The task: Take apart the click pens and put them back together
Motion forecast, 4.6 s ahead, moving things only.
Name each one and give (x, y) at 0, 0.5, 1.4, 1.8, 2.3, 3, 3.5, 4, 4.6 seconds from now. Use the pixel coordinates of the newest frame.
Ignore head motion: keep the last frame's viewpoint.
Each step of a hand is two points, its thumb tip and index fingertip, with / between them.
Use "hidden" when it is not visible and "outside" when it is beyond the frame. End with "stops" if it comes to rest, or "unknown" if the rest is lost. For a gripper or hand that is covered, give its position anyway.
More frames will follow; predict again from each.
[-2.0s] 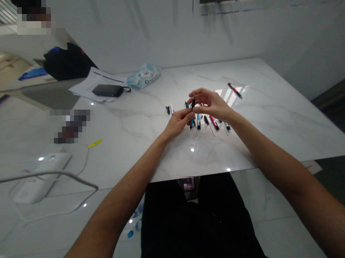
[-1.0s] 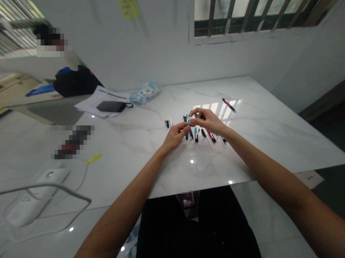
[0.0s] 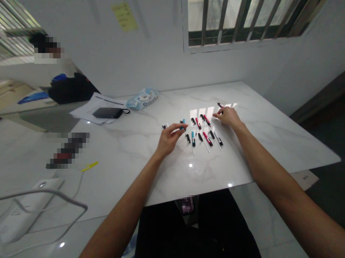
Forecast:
blue click pen barrel: (182, 128) (182, 129) (185, 137) (184, 136) (184, 135) (187, 137) (185, 135) (176, 131) (173, 133)
black pen grip with silver tip: (220, 113) (217, 116) (201, 122) (198, 122) (199, 120) (201, 118) hidden hidden (198, 112)
thin ink refill: hidden hidden (216, 119) (216, 119) (216, 117) (188, 115) (185, 117) (180, 117) hidden
left hand: (186, 130)/(187, 127) (185, 130)/(187, 127) (190, 134)/(191, 132) (191, 134)/(190, 132) (189, 132)/(185, 129) (191, 135)/(188, 131) (189, 132)/(186, 128) (177, 126)/(182, 122) (179, 127)/(180, 133)
right hand: (214, 115)/(217, 116) (209, 122)/(208, 118) (185, 128)/(186, 128) (182, 126)/(186, 129) (217, 118)/(220, 116) (189, 120)/(192, 121) (188, 118)/(192, 121) (193, 116)/(193, 117) (198, 112)/(199, 108)

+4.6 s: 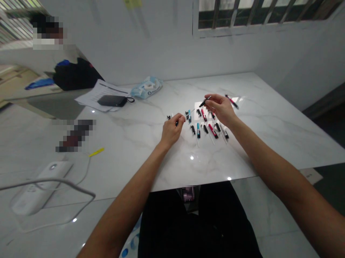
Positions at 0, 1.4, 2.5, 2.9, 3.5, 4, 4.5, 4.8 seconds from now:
blue click pen barrel: (177, 123) (185, 123) (184, 122) (183, 123) stops
black pen grip with silver tip: (204, 102) (192, 119) (190, 120) stops
left hand: (184, 117)/(185, 124) (189, 122)/(191, 122) (186, 122)/(187, 123) (187, 123)/(187, 126) (188, 124)/(189, 123) (190, 125)/(190, 124) (190, 124)/(190, 123) (188, 123)/(190, 124)
right hand: (204, 102)/(205, 98) (191, 117)/(196, 122) (192, 121)/(192, 122) (192, 122)/(192, 122) (190, 123)/(191, 123) stops

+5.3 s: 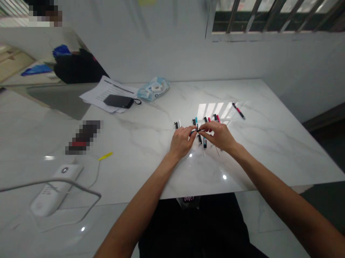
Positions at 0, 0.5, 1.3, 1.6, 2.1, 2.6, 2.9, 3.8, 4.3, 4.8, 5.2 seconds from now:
blue click pen barrel: (191, 133) (192, 130) (198, 141) (193, 136) (179, 120) (171, 124) (170, 126) (193, 128) (199, 129) (196, 133) (196, 134)
black pen grip with silver tip: (198, 130) (207, 134) (208, 139) (204, 138) (188, 127) (181, 137) (182, 136) (200, 124) (203, 119) (199, 121) (200, 121)
left hand: (195, 131)/(196, 128) (185, 124)/(186, 127) (189, 141)/(196, 142) (186, 129)/(191, 134) (173, 109)/(175, 115) (166, 112)/(168, 126) (164, 112)/(166, 126) (196, 128)/(193, 134) (203, 128)/(202, 134) (201, 128)/(200, 134) (201, 132)/(197, 135)
right hand: (199, 132)/(200, 133) (208, 136)/(209, 135) (207, 141)/(207, 141) (205, 140)/(204, 140) (189, 128)/(189, 131) (180, 141)/(183, 141) (182, 139)/(184, 141) (200, 119)/(202, 121) (201, 122)/(200, 111) (198, 126)/(197, 113) (197, 127)/(196, 115)

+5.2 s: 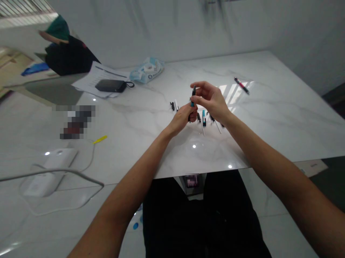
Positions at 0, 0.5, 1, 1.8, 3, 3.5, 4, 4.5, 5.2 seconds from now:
blue click pen barrel: (191, 108) (191, 108) (190, 107) (189, 110) (188, 104) (174, 106) (178, 102) (181, 105) (181, 107)
black pen grip with silver tip: (194, 92) (193, 92) (193, 92) (202, 62) (203, 94) (221, 82) (223, 77) (205, 97) (210, 94)
left hand: (198, 106)/(193, 111) (199, 116)/(191, 114) (200, 116)/(191, 114) (201, 116)/(189, 115) (192, 105)/(192, 106) (185, 100)/(184, 107) (191, 99)/(189, 103) (193, 102)/(191, 102) (191, 101)/(189, 105)
right hand: (191, 98)/(189, 86) (190, 101)/(188, 88) (190, 101)/(188, 88) (200, 69)/(203, 53) (188, 93)/(191, 101) (223, 62)/(218, 74) (224, 62)/(218, 73) (189, 94)/(198, 107) (190, 96)/(197, 102)

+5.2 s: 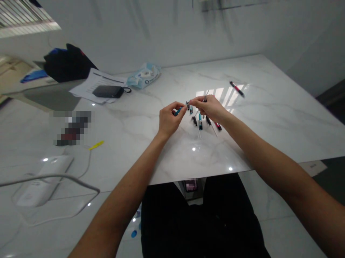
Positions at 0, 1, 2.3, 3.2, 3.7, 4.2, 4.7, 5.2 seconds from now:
black pen grip with silver tip: (205, 99) (224, 84) (209, 95) (203, 100) (206, 95) (193, 94) (184, 105) (183, 110)
thin ink refill: (187, 105) (195, 100) (193, 99) (192, 96) (187, 101) (183, 105) hidden hidden
left hand: (187, 106)/(186, 109) (191, 110)/(189, 112) (188, 109)/(187, 109) (191, 107)/(191, 113) (182, 105)/(183, 115) (178, 109)/(178, 118) (178, 109)/(181, 116) (181, 113)/(184, 113)
right hand: (185, 101)/(193, 106) (205, 80)/(209, 83) (193, 99)/(192, 97) (185, 104)/(188, 107) (203, 90)/(200, 90) (193, 94)/(193, 90) (185, 105)/(186, 101) (184, 106)/(188, 112)

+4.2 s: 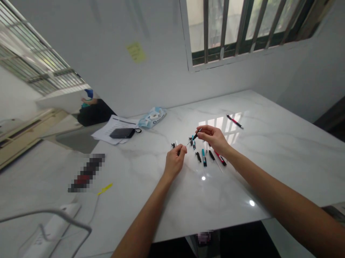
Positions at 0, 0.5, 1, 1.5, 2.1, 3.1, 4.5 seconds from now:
blue click pen barrel: (183, 152) (180, 151) (182, 150) (183, 150) (184, 150) (177, 153) (229, 123)
black pen grip with silver tip: (197, 134) (190, 143) (189, 146) (191, 146) (191, 147) (187, 148) (235, 128)
left hand: (185, 147)/(185, 156) (185, 147)/(188, 153) (188, 151)/(190, 149) (187, 150)/(189, 148) (188, 152)/(190, 149) (187, 153)/(186, 151) (176, 147)/(179, 145)
right hand: (196, 135)/(197, 129) (190, 145)/(191, 140) (189, 145)/(195, 149) (193, 143)/(195, 146) (193, 149)/(196, 149) (191, 151)/(190, 147) (234, 126)/(235, 127)

